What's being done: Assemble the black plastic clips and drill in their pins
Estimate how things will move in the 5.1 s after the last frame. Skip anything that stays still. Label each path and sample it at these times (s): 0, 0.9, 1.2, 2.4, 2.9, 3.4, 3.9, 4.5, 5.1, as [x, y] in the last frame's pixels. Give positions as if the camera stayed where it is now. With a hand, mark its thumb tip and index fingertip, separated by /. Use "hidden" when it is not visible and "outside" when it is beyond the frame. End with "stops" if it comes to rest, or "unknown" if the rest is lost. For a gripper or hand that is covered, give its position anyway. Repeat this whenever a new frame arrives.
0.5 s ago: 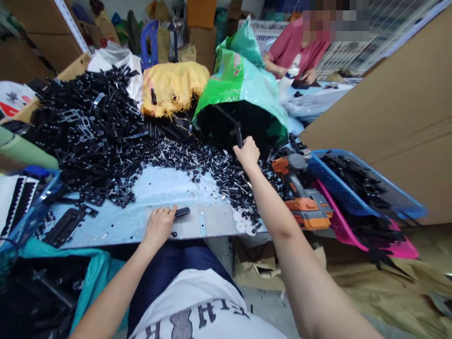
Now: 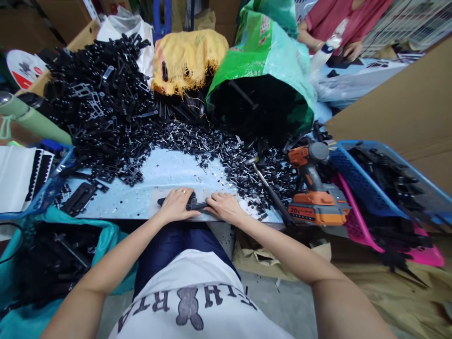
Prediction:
black plastic clip body: [177, 200] [190, 195] [190, 195] [183, 195] [185, 195] [192, 198] [195, 198] [195, 199] [174, 203]
long black plastic arm: [205, 205] [211, 200] [211, 200] [211, 200] [209, 198] [210, 200] [211, 199] [217, 203] [215, 205]
left hand: [198, 210]/[194, 193] [202, 164]/[205, 162] [196, 167]/[199, 161] [167, 197]/[171, 193] [194, 206]/[194, 191] [202, 209]/[197, 194] [201, 205]/[197, 193] [200, 207]/[196, 196] [180, 212]/[178, 215]
right hand: [204, 209]/[209, 204] [208, 166]/[208, 164] [203, 176]/[204, 172] [199, 191]/[202, 189] [200, 190]/[203, 189] [204, 206]/[201, 192] [205, 206]/[199, 192] [204, 207]/[200, 193] [176, 210]/[168, 198]

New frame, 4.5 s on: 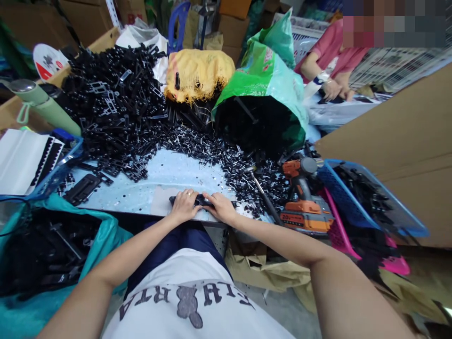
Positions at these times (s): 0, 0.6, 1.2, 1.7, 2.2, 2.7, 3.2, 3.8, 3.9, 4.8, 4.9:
black plastic clip body: [196, 200] [178, 201] [191, 200] [192, 202] [188, 203] [199, 253] [183, 164] [176, 163] stops
black plastic clip body: hidden hidden hidden hidden hidden hidden hidden [193, 157] [195, 170] [210, 194] [210, 194]
long black plastic arm: [218, 204] [217, 205] [206, 207] [206, 206] [206, 208] hidden hidden hidden hidden hidden hidden
left hand: [201, 207]/[198, 196] [182, 210]/[179, 213] [185, 208]/[186, 201] [191, 195]/[183, 199] [188, 197]/[180, 202] [188, 251]/[199, 233] [186, 170]/[187, 156] [153, 126]/[148, 127] [151, 128]/[146, 129] [188, 202]/[186, 198] [187, 201]/[186, 199]
right hand: [205, 207]/[202, 194] [180, 207]/[173, 194] [199, 211]/[202, 195] [202, 212]/[212, 201] [203, 219]/[212, 204] [186, 225]/[182, 218] [197, 119]/[199, 113] [193, 162]/[192, 157] [195, 174]/[194, 166] [428, 203]/[439, 207] [408, 204]/[413, 208]

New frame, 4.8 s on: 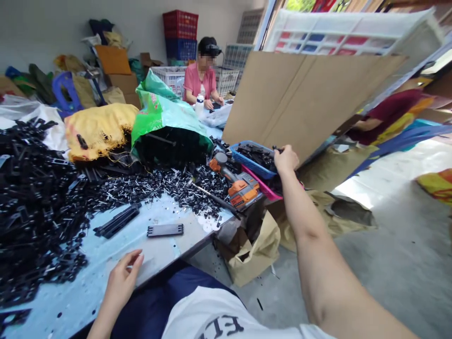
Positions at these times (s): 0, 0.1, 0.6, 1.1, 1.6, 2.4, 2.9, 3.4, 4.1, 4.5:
black plastic clip body: [165, 230] [165, 230] [156, 230] [151, 229] [145, 241] [143, 242] [150, 245] [135, 258] [139, 259] [139, 263]
long black plastic arm: hidden hidden hidden hidden hidden hidden hidden [157, 227] [170, 250] [169, 249]
short black plastic lever: hidden hidden hidden [44, 229] [133, 240] [139, 236] hidden hidden hidden hidden
left hand: [144, 256]/[143, 253] [143, 257]/[143, 254] [59, 232]/[58, 226] [42, 233]/[41, 235] [130, 243]/[133, 252] [133, 246]/[134, 231] [147, 248]/[159, 236] [149, 236]/[140, 222] [168, 261]/[156, 242] [166, 259]/[156, 247]
right hand: [275, 151]/[280, 150] [270, 156]/[274, 156] [158, 235]/[153, 222] [146, 228]/[144, 219] [138, 227]/[134, 225] [143, 248]/[134, 230] [183, 169]/[188, 162] [173, 227]/[168, 221] [176, 252]/[176, 245] [174, 248]/[175, 242]

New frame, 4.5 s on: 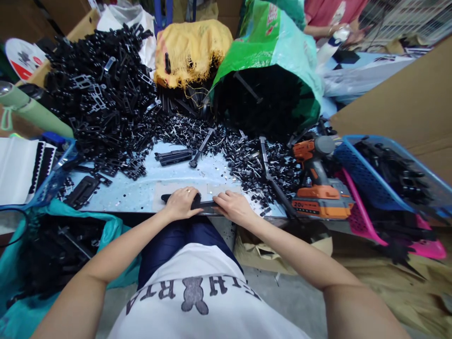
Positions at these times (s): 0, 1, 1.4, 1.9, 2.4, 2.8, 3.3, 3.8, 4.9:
black plastic clip body: [181, 199] [188, 193] [188, 193] [189, 194] [197, 194] [206, 253] [177, 177] [182, 159] [176, 161]
long black plastic arm: [208, 204] [216, 198] [216, 198] [216, 198] [214, 198] hidden hidden hidden hidden
long black plastic arm: [202, 147] [202, 147] [202, 147] [202, 147] [202, 147] [202, 147] [223, 130] hidden [223, 139]
left hand: [203, 210]/[198, 195] [181, 146]/[181, 146] [166, 190]/[169, 189] [172, 194]/[176, 190] [199, 200]/[192, 195] [176, 259]/[203, 233] [190, 180]/[188, 161] [180, 164]/[177, 148] [167, 176]/[167, 168]
right hand: [214, 207]/[216, 202] [216, 153]/[215, 151] [215, 168]/[212, 167] [206, 190]/[204, 192] [215, 205]/[227, 197] [197, 217]/[181, 215] [215, 137]/[222, 120] [209, 118]/[211, 121] [201, 188]/[198, 177]

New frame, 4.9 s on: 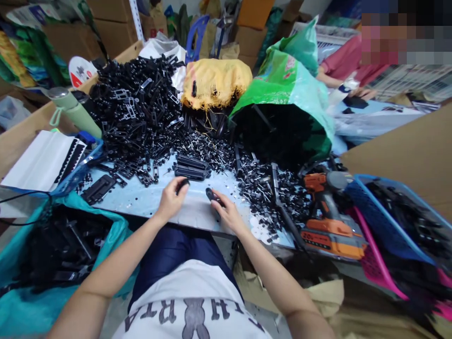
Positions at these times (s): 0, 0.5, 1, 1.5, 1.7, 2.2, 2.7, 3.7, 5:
black plastic clip body: [215, 199] [211, 195] [208, 201] [206, 206] [202, 205] [189, 207] [187, 205] [188, 205] [195, 206]
long black plastic arm: [238, 160] [238, 160] [238, 160] [239, 152] [237, 153] [215, 217] [213, 209] [214, 209] [218, 209]
short black plastic lever: [182, 186] [206, 193] [207, 191] hidden hidden hidden hidden [182, 217] hidden
left hand: [184, 186]/[184, 179] [206, 199]/[209, 189] [202, 190]/[209, 182] [201, 209]/[206, 198] [200, 207]/[204, 202] [211, 223]/[207, 204] [206, 214]/[205, 202] [171, 206]/[172, 202] [203, 218]/[200, 204]
right hand: [212, 203]/[210, 192] [212, 205]/[209, 188] [205, 205]/[211, 185] [231, 155]/[236, 154] [236, 158]/[238, 158] [214, 222]/[220, 217] [213, 213]/[218, 209] [227, 194]/[225, 191] [210, 217]/[207, 205]

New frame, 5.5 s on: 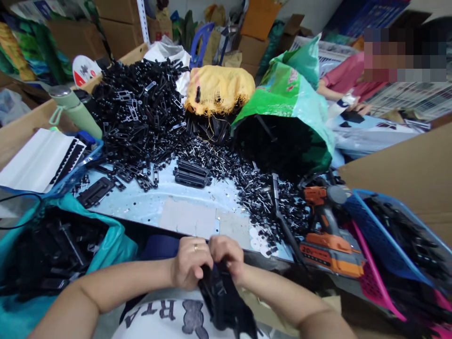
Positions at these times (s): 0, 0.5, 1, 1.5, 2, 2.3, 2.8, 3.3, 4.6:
black plastic clip body: [220, 294] [194, 189] [186, 189] stops
black plastic clip body: hidden hidden [231, 136] [223, 218] [215, 219] [219, 213] [212, 214] stops
long black plastic arm: [276, 194] [276, 194] [276, 194] [276, 194] [276, 194] [276, 194] [276, 194] [273, 192] [225, 226]
short black plastic lever: hidden hidden hidden hidden hidden [195, 191] [206, 201] hidden [195, 228]
left hand: [196, 275]/[208, 275] [194, 198]/[197, 188] [155, 143]/[149, 139] [154, 160]/[155, 160] [160, 163]/[153, 163] [190, 194]/[193, 183] [203, 211]/[205, 196] [206, 222]/[218, 215] [227, 200]/[225, 194]
right hand: [219, 263]/[207, 259] [221, 145]/[222, 144] [223, 136]/[231, 132] [226, 225]/[227, 217] [214, 224]/[212, 211] [218, 207]/[214, 196] [212, 214]/[209, 196] [262, 188]/[265, 186] [229, 234]/[234, 229]

